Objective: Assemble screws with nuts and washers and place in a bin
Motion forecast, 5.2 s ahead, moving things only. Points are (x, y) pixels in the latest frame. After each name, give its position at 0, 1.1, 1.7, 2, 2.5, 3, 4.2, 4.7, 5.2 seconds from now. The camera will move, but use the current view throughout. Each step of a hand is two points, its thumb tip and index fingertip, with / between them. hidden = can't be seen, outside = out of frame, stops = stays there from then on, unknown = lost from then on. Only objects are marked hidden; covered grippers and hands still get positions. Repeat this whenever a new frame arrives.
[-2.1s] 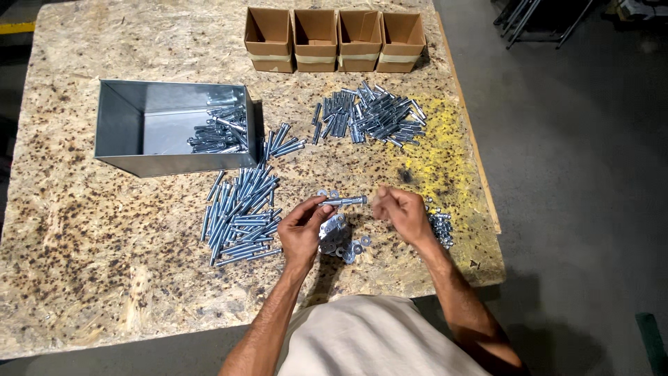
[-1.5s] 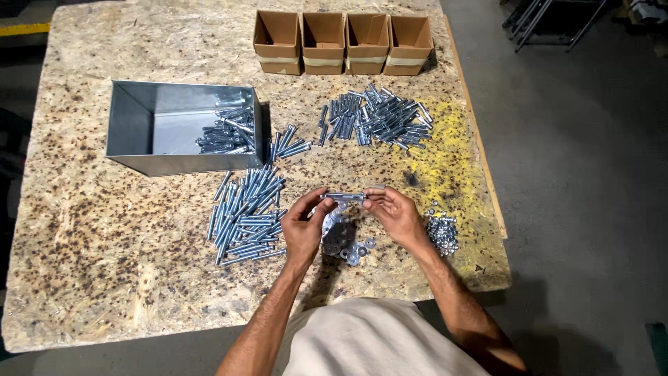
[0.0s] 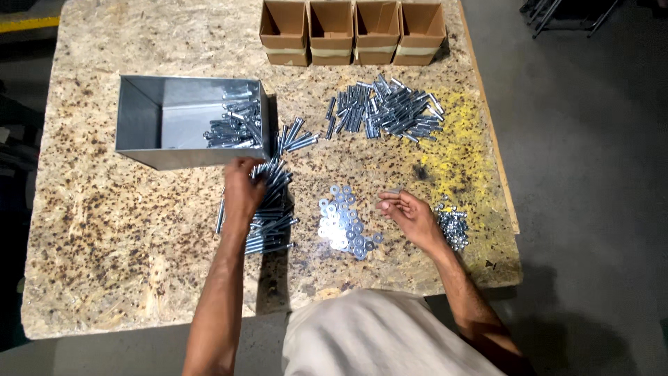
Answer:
long steel bolt: hidden (333, 204) (362, 222) (369, 213) (378, 204) (391, 190) (374, 213) (373, 214) (347, 206)
metal anchor sleeve: (330, 128) (330, 128) (330, 128) (330, 128) (330, 128) (330, 128) (387, 200) (390, 203) (383, 205)
left hand: (264, 176)/(265, 163) (327, 215)/(329, 207) (356, 230)/(358, 222) (360, 230)/(361, 213) (371, 223)/(371, 208) (326, 145)/(325, 142) (373, 213)/(377, 204) (372, 216)/(377, 206) (351, 203)/(346, 195)
right hand: (385, 205)/(380, 194) (380, 227)/(377, 209) (372, 225)/(372, 210) (381, 210)/(384, 195) (386, 203)/(382, 195) (396, 189)/(392, 185) (374, 212)/(376, 202) (385, 210)/(381, 201) (405, 209)/(395, 199)

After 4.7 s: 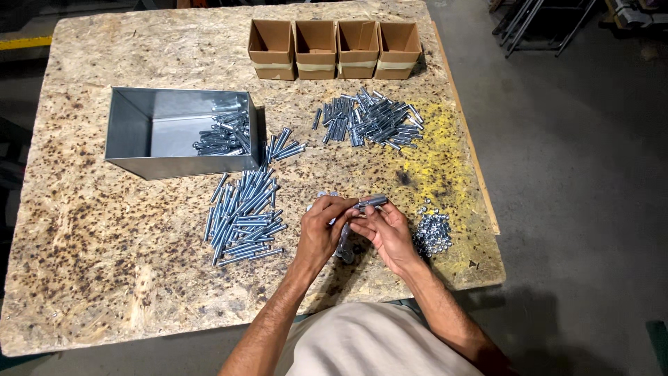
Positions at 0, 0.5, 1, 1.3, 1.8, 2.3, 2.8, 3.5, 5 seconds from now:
long steel bolt: (357, 211) (331, 202) (339, 199) (346, 191) (345, 194) (314, 199) (320, 196) (328, 195) (336, 196)
metal anchor sleeve: (373, 202) (367, 204) (360, 199) (354, 191) (351, 195) (320, 198) (324, 197) (331, 195) (338, 196)
left hand: (354, 211)/(359, 201) (335, 199)/(329, 191) (345, 198)/(340, 187) (336, 196)/(330, 180) (330, 198)/(329, 185) (299, 202)/(297, 193) (304, 201)/(303, 193) (312, 198)/(312, 190) (316, 199)/(315, 190)
right hand: (367, 207)/(364, 199) (386, 205)/(377, 196) (371, 202)/(366, 193) (368, 190)/(371, 180) (363, 196)/(367, 183) (338, 212)/(342, 202) (345, 193)/(350, 190) (354, 194)/(361, 157) (356, 202)/(358, 184)

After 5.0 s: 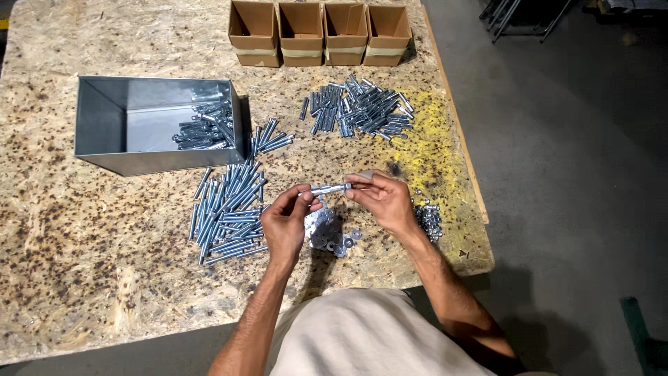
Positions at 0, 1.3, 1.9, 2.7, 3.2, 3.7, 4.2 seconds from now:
long steel bolt: (327, 190) (332, 190) (239, 143) (196, 90) hidden hidden hidden
metal anchor sleeve: (329, 189) (334, 189) (241, 140) hidden hidden hidden hidden
left hand: (306, 194)/(305, 185) (320, 197)/(319, 187) (232, 149)/(231, 141) (194, 91)/(190, 82) (257, 189)/(259, 181) (257, 194)/(253, 175) (272, 195)/(265, 187)
right hand: (347, 196)/(349, 177) (357, 189)/(356, 178) (369, 184)/(368, 174) (382, 186)/(379, 177) (363, 212)/(359, 207) (359, 226)/(363, 228) (320, 228)/(322, 217)

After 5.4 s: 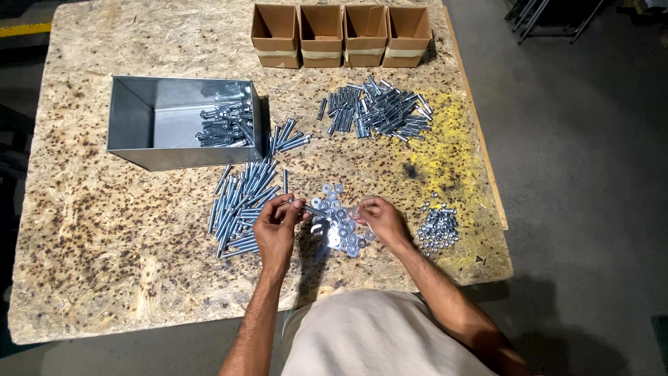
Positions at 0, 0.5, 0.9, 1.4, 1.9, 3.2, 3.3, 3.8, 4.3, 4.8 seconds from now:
long steel bolt: (308, 210) (309, 207) (310, 210) (302, 208) (312, 202) (336, 194) (340, 195) (322, 201) (326, 199) (329, 195)
metal anchor sleeve: hidden hidden hidden (389, 132) (389, 144) (347, 192) (345, 194) (328, 200) (329, 198) (332, 195)
flat steel washer: (357, 214) (384, 211) (382, 210) (382, 210) (382, 210) hidden hidden (379, 211) (359, 192) (350, 193)
left hand: (296, 202)/(291, 195) (294, 200)/(292, 190) (294, 202)/(292, 194) (283, 202)/(280, 194) (296, 196)/(293, 189) (320, 196)/(317, 188) (331, 203)/(324, 190) (307, 204)/(304, 196) (310, 202)/(306, 195) (313, 199)/(308, 192)
right hand: (362, 211)/(362, 204) (380, 219)/(379, 216) (389, 165)/(386, 157) (387, 138)/(388, 128) (391, 144)/(398, 132) (365, 194)/(366, 183) (358, 198)/(359, 187) (376, 201)/(377, 201) (362, 196)/(362, 187) (351, 201)/(353, 191)

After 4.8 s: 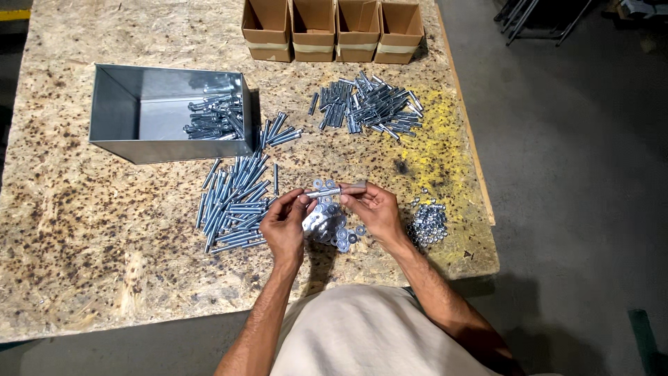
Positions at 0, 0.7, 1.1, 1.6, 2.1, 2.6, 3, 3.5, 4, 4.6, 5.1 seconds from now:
long steel bolt: (320, 193) (315, 191) (314, 191) (322, 189) (329, 193) (332, 192) (338, 189) (324, 163) (213, 92) hidden hidden
metal anchor sleeve: (324, 193) (317, 190) (316, 190) (324, 188) (332, 193) (334, 192) (340, 188) (326, 164) hidden hidden hidden
flat steel washer: (341, 191) (332, 188) (331, 187) (339, 185) (348, 190) (351, 190) (356, 185) (338, 167) hidden hidden hidden
small hex nut: hidden hidden (416, 205) (375, 194) (354, 191) (356, 191) (361, 186) (341, 172) hidden hidden hidden
left hand: (304, 197)/(299, 190) (296, 195)/(292, 187) (295, 196)/(291, 189) (302, 192)/(297, 186) (313, 196)/(306, 188) (315, 195)/(309, 186) (323, 195)/(318, 186) (315, 163)/(315, 152) (211, 91)/(215, 85) (236, 91)/(238, 88) (311, 208)/(317, 198)
right hand: (343, 199)/(344, 190) (368, 199)/(370, 196) (409, 210)/(411, 202) (375, 197)/(374, 185) (357, 196)/(355, 189) (375, 173)/(374, 208) (362, 191)/(361, 183) (365, 183)/(364, 170) (379, 190)/(377, 178) (381, 190)/(377, 180) (380, 207)/(375, 199)

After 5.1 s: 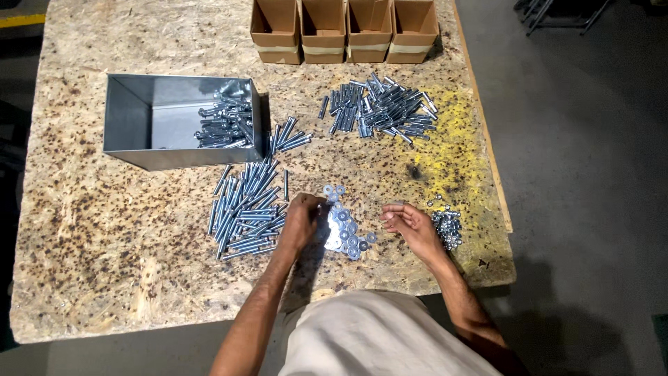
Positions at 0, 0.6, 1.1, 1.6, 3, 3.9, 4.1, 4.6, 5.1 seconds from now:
long steel bolt: (286, 185) (286, 186) (314, 203) (325, 206) (334, 209) (341, 202) (340, 202) (344, 204) (326, 201)
metal anchor sleeve: hidden hidden hidden hidden (384, 192) (373, 184) (372, 184) (355, 198) (330, 195)
left hand: (320, 215)/(326, 205) (278, 187)/(278, 186) (320, 201)/(320, 205) (328, 216)/(329, 213) (323, 222)/(323, 208) (325, 210)/(332, 196) (326, 210)/(332, 195) (336, 207)/(331, 197) (311, 204)/(310, 196)
right hand: (389, 217)/(384, 208) (381, 218)/(377, 210) (355, 177)/(355, 175) (333, 134)/(330, 133) (396, 190)/(397, 178) (383, 182)/(386, 170) (382, 182)/(386, 169) (358, 202)/(363, 184) (362, 194)/(363, 186)

